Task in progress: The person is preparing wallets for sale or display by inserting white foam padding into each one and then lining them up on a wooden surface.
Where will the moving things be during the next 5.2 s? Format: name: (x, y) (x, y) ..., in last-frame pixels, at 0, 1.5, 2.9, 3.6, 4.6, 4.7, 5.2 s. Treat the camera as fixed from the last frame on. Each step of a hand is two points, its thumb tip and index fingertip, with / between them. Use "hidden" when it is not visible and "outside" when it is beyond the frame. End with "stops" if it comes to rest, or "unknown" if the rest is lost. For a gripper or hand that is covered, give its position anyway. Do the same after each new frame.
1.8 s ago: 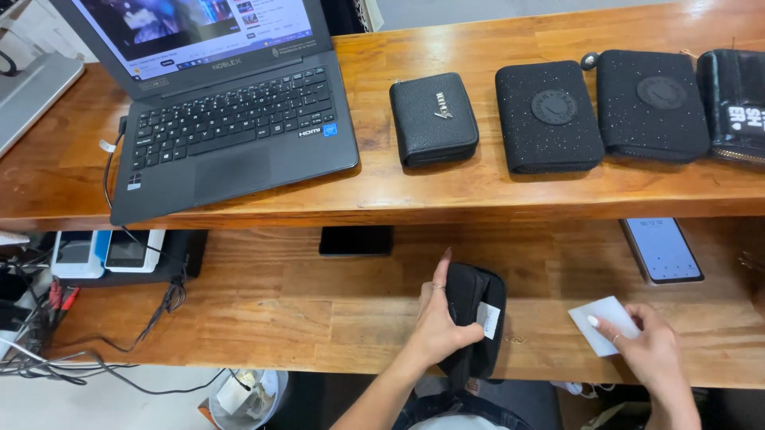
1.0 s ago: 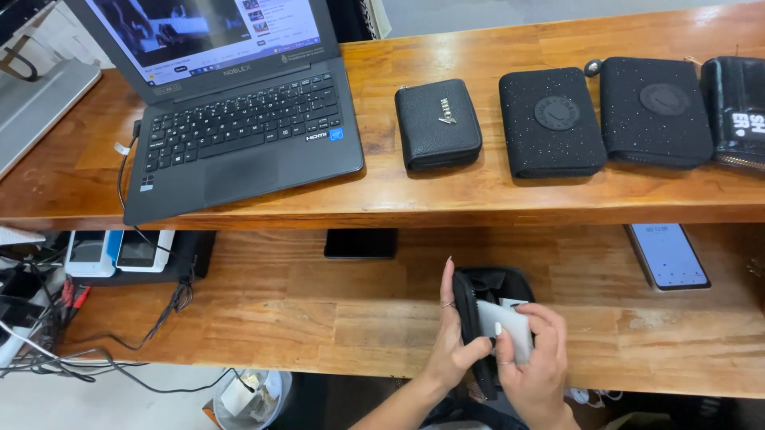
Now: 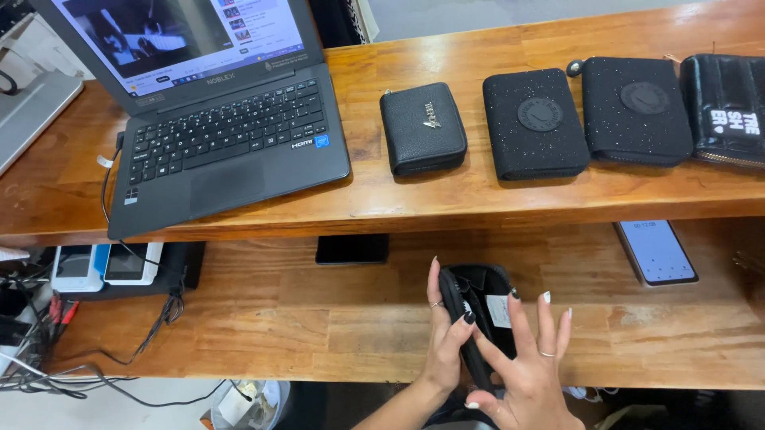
black speckled zip wallet: (480, 320) (481, 318) (499, 322) (522, 365) (469, 326) (464, 330) (451, 327)
black speckled zip wallet: (534, 123) (534, 123) (534, 123) (534, 123) (534, 123) (534, 123) (533, 151)
left hand: (470, 317)/(435, 261) (477, 329)/(459, 293) (478, 308)/(488, 302) (516, 382)/(505, 345) (430, 308)/(434, 299) (425, 308)/(433, 300) (420, 317)/(425, 306)
right hand: (469, 398)/(472, 329) (503, 352)/(517, 310) (551, 350)/(560, 347) (542, 334)/(535, 329) (545, 331)/(549, 331) (548, 334)/(544, 318) (504, 242)/(532, 165)

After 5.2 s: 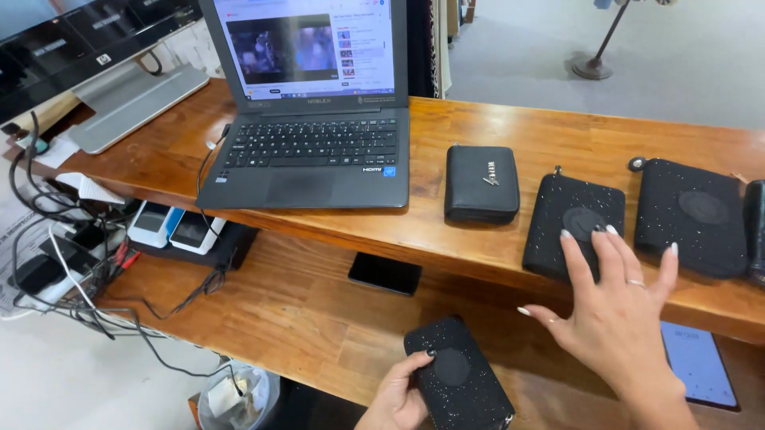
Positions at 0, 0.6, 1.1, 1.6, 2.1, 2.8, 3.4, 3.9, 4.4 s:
black speckled zip wallet: (459, 376) (438, 342) (431, 363) (456, 318) (456, 323) (458, 319) (460, 322) (463, 317) (461, 311)
black speckled zip wallet: (574, 229) (521, 374) (476, 352) (515, 332) (502, 333) (508, 329) (524, 335) (515, 327) (508, 309)
black speckled zip wallet: (692, 217) (692, 217) (692, 217) (692, 217) (692, 217) (692, 217) (692, 217) (692, 217) (643, 231)
left hand: (432, 357)/(439, 349) (434, 335)/(434, 313) (433, 337)/(434, 343) (458, 302)/(445, 284) (464, 370)/(453, 294) (453, 362)/(442, 291) (450, 359)/(442, 293) (453, 373)/(444, 298) (482, 409)/(493, 354)
right hand: (530, 305)/(570, 241) (514, 383)/(536, 371) (470, 347)/(482, 310) (520, 313)/(547, 308) (514, 317)/(536, 305) (513, 380)/(511, 294) (529, 387)/(526, 301) (525, 369)/(530, 308) (575, 299)/(623, 235)

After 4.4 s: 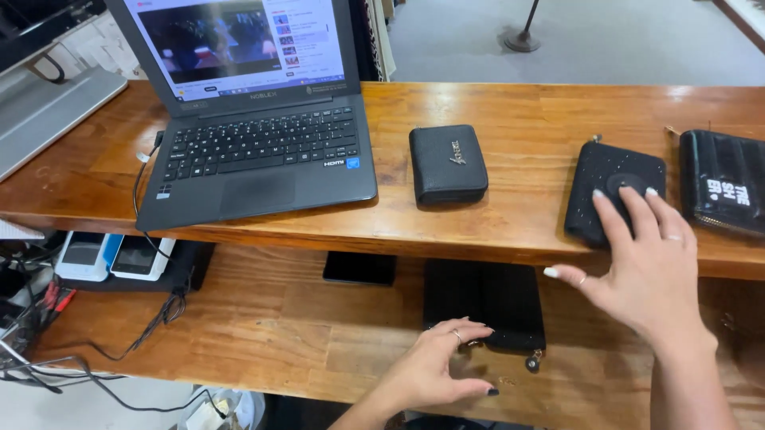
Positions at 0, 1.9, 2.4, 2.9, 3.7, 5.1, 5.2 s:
black speckled zip wallet: (613, 195) (455, 305) (455, 297) (455, 297) (462, 301) (457, 323) (457, 324)
glossy black wallet with white lettering: (724, 182) hidden (589, 355) (558, 350) (554, 318) (522, 323) (522, 325)
left hand: (490, 394)/(491, 336) (446, 292)/(418, 263) (521, 337)/(520, 309) (524, 358)/(523, 334) (464, 315)/(465, 302) (444, 314)/(428, 289) (443, 312)/(433, 298)

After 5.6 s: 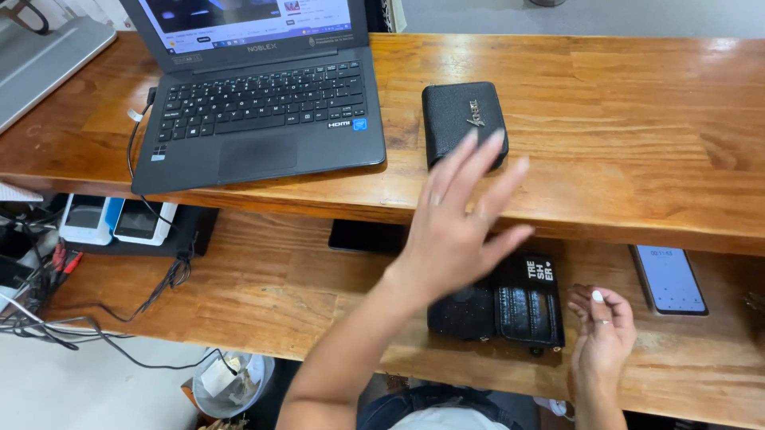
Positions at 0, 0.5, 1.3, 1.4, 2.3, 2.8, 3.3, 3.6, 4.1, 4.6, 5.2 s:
glossy black wallet with white lettering: (527, 301) (527, 301) (527, 301) (527, 301) (528, 298) (534, 298) (532, 305) (632, 304) (642, 165) (653, 166) (653, 166)
small black leather wallet with metal logo: (465, 122) (475, 185) (465, 291) (462, 292) (463, 291) (466, 290) (468, 290) (465, 289) (470, 291) (513, 245) (553, 165)
left hand: (529, 227)/(513, 165) (464, 217)/(487, 201) (477, 347)/(449, 278) (471, 343)/(431, 266) (447, 283)/(426, 258) (462, 301)/(425, 260) (484, 323)/(463, 265) (481, 332)/(459, 264) (475, 343)/(480, 254) (517, 312)/(522, 205) (557, 278)/(563, 205)
right hand: (596, 296)/(598, 292) (611, 322)/(612, 319) (486, 286)/(500, 252) (480, 287)/(495, 253) (545, 310)/(563, 293) (539, 301)/(571, 291) (531, 314)/(573, 283) (660, 311)/(699, 276) (688, 170)/(746, 124) (644, 319)/(662, 296) (516, 330)/(582, 283)

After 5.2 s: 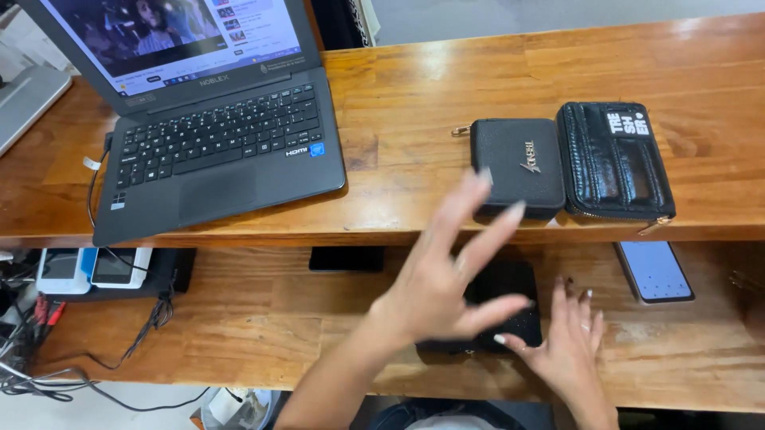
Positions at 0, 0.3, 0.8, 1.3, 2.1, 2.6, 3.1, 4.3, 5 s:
black speckled zip wallet: hidden hidden (422, 274) (422, 274) (422, 274) (422, 274) (451, 306) (507, 309) (508, 308)
black speckled zip wallet: (508, 299) (508, 299) (508, 299) (508, 299) (508, 299) (508, 299) (508, 299) (522, 166) (511, 159)
black speckled zip wallet: (447, 343) (442, 300) (477, 303) (461, 325) (415, 186) (407, 172) stops
small black leather wallet with metal logo: (518, 166) (518, 166) (518, 166) (518, 166) (513, 182) (600, 167) (713, 146) stops
left hand: (520, 289)/(513, 219) (445, 314)/(398, 265) (473, 334)/(429, 280) (435, 361)/(409, 321) (447, 241)/(413, 175) (459, 299)/(454, 289) (448, 357)/(461, 268) (540, 218)/(542, 133) (489, 324)/(468, 339)
right hand: (502, 334)/(563, 279) (504, 317)/(549, 290) (503, 317)/(521, 286) (530, 318)/(538, 291) (508, 233)/(508, 194) unknown

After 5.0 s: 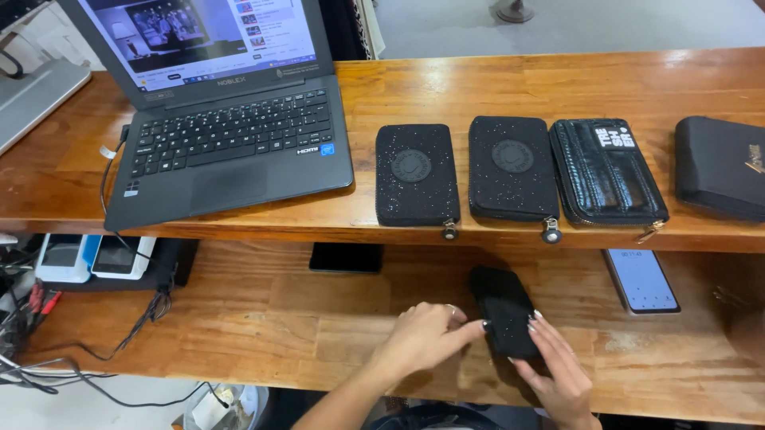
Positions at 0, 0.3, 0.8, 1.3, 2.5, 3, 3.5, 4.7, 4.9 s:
black speckled zip wallet: (507, 313) (458, 332) (454, 312) (436, 299) (464, 343) (494, 363) (486, 352) (459, 309) (459, 305)
left hand: (489, 326)/(468, 342) (444, 308)/(479, 306) (432, 303)/(469, 286) (434, 297)/(403, 258) (474, 382)/(467, 281) (479, 428)/(489, 309) (472, 405)/(505, 316) (467, 339)/(435, 263) (479, 340)/(442, 267)
right hand: (517, 353)/(530, 333) (473, 385)/(484, 353) (502, 364)/(503, 349) (479, 365)/(478, 372) (481, 382)/(475, 367) (512, 309)/(514, 302) (515, 301)/(517, 291) (485, 352)/(489, 323) (494, 348)/(498, 328)

